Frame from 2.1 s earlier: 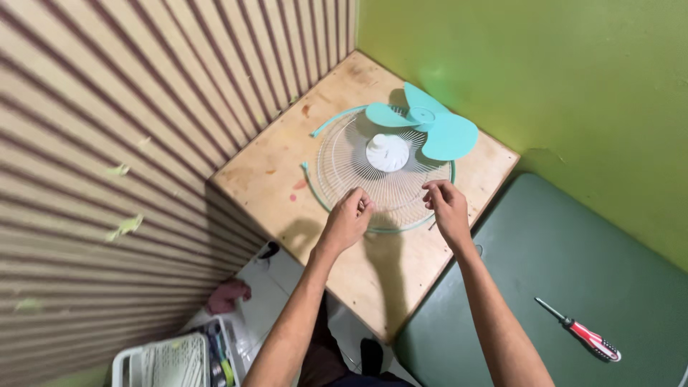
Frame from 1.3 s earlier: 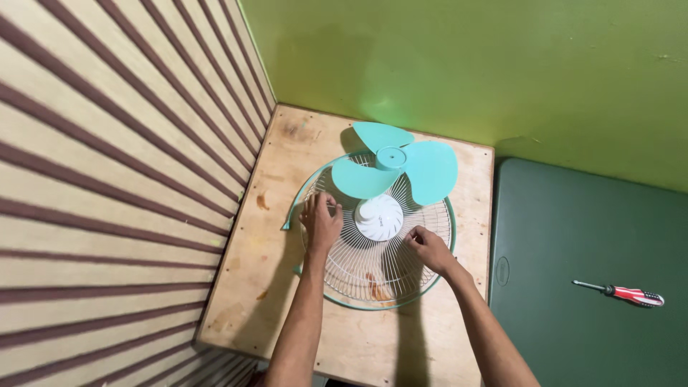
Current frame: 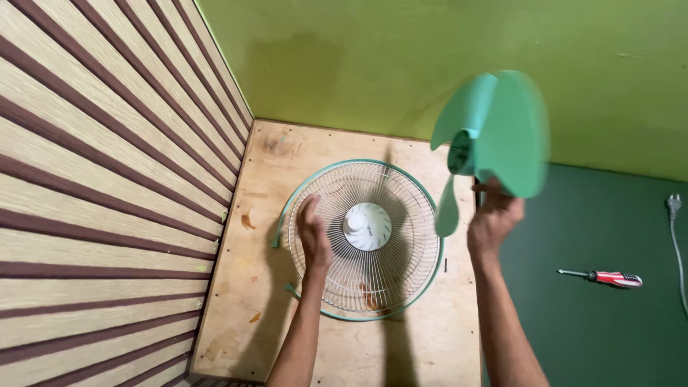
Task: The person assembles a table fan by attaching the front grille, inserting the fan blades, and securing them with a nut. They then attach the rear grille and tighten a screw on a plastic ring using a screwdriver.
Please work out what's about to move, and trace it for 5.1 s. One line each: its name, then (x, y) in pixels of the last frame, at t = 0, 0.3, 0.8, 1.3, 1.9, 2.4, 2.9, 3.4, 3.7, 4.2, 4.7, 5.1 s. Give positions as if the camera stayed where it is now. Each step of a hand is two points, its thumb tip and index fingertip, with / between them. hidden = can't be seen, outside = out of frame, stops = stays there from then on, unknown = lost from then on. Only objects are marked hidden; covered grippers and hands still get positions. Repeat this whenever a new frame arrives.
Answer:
turquoise three-blade fan propeller: (473, 151) (488, 193) (593, 268) outside outside outside outside outside outside outside outside outside
left hand: (317, 215)/(317, 194) (324, 227)/(337, 198) (595, 292)/(605, 273) outside outside outside outside outside outside outside outside outside
right hand: (495, 178)/(498, 170) (548, 222)/(547, 205) (652, 303)/(634, 283) outside outside outside outside outside outside outside outside outside

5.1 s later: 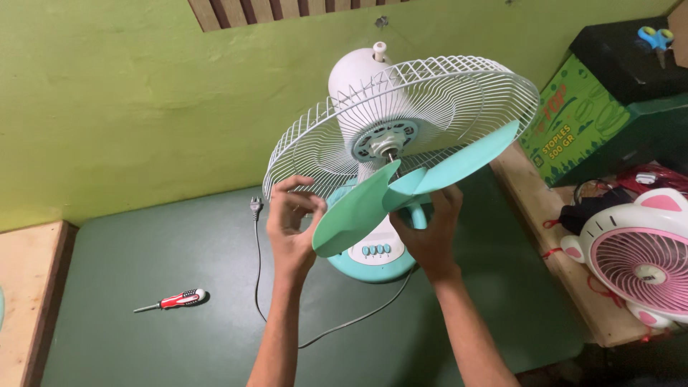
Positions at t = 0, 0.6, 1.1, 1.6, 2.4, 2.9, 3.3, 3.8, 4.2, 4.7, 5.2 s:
turquoise three-blade fan propeller: (400, 189) (388, 174) (382, 169) (382, 165) (447, 132) stops
left hand: (322, 206)/(312, 209) (268, 180)/(275, 156) (266, 187)/(279, 159) (271, 181)/(282, 161) (209, 309)/(218, 300) outside outside outside outside outside outside
right hand: (392, 208)/(429, 182) (369, 202)/(411, 165) (361, 194)/(406, 160) (358, 192)/(405, 154) (263, 282)/(262, 277) outside outside outside outside outside outside

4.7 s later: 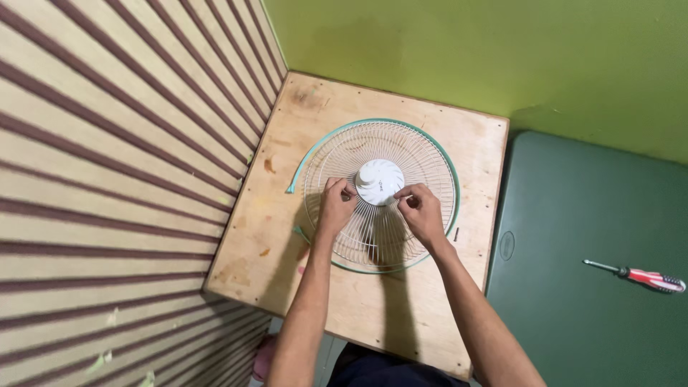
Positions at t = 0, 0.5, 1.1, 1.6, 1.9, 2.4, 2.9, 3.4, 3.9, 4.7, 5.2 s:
white plastic blade nut: (368, 175) (360, 180) (409, 165) (529, 211) (654, 270) outside outside outside outside outside outside
left hand: (353, 195)/(351, 191) (352, 201)/(351, 200) (355, 199)/(350, 198) (368, 200)/(379, 199) (513, 237)/(515, 252) outside outside outside outside outside outside
right hand: (400, 199)/(397, 197) (359, 191)/(354, 170) (420, 168)/(416, 158) (554, 227)/(541, 205) outside/(676, 269) outside outside outside outside outside outside

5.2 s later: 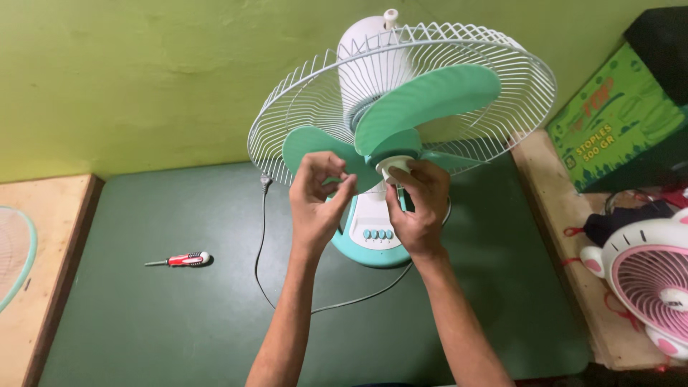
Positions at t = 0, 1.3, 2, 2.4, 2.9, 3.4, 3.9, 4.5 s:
turquoise three-blade fan propeller: (391, 144) (405, 144) (412, 146) (414, 143) stops
white plastic blade nut: (394, 169) (393, 164) (390, 165) (393, 162) (393, 158) (390, 161) (393, 159) (384, 159)
left hand: (350, 179)/(338, 171) (307, 169)/(284, 132) (298, 159)/(288, 154) stops
right hand: (387, 183)/(392, 168) (391, 175)/(411, 165) (387, 182)/(401, 164) (389, 178)/(406, 163) (395, 166)/(416, 160) (399, 172)/(414, 162) (409, 176)/(415, 163) (417, 189)/(407, 174)

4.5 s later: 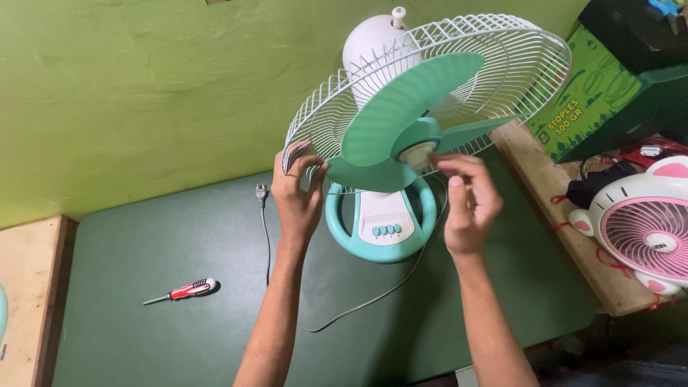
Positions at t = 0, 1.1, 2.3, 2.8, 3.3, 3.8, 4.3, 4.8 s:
right hand: (455, 178)/(443, 166) (442, 152)/(418, 168) (441, 154)/(400, 172) (434, 154)/(399, 169) (433, 150)/(400, 159) (420, 150)/(415, 168) (438, 152)/(402, 173) (434, 150)/(400, 167)

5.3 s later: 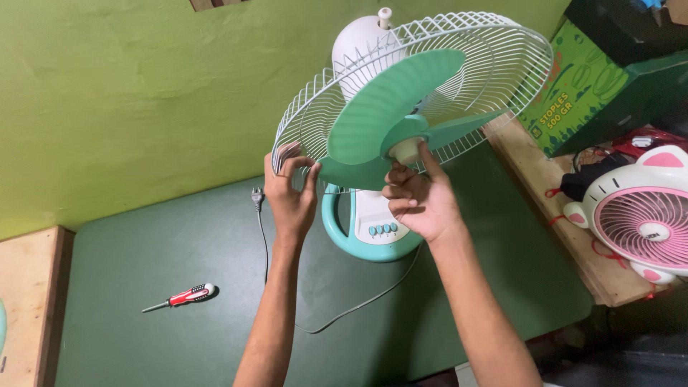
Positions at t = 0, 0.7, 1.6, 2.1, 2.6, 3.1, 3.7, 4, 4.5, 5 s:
right hand: (428, 143)/(397, 164) (428, 145)/(396, 165) (427, 150)/(393, 170) (433, 150)/(396, 167) (434, 148)/(395, 166) (431, 144)/(393, 164) (426, 150)/(388, 159) (421, 140)/(391, 156) (421, 143)/(395, 157) (394, 157)/(415, 165)

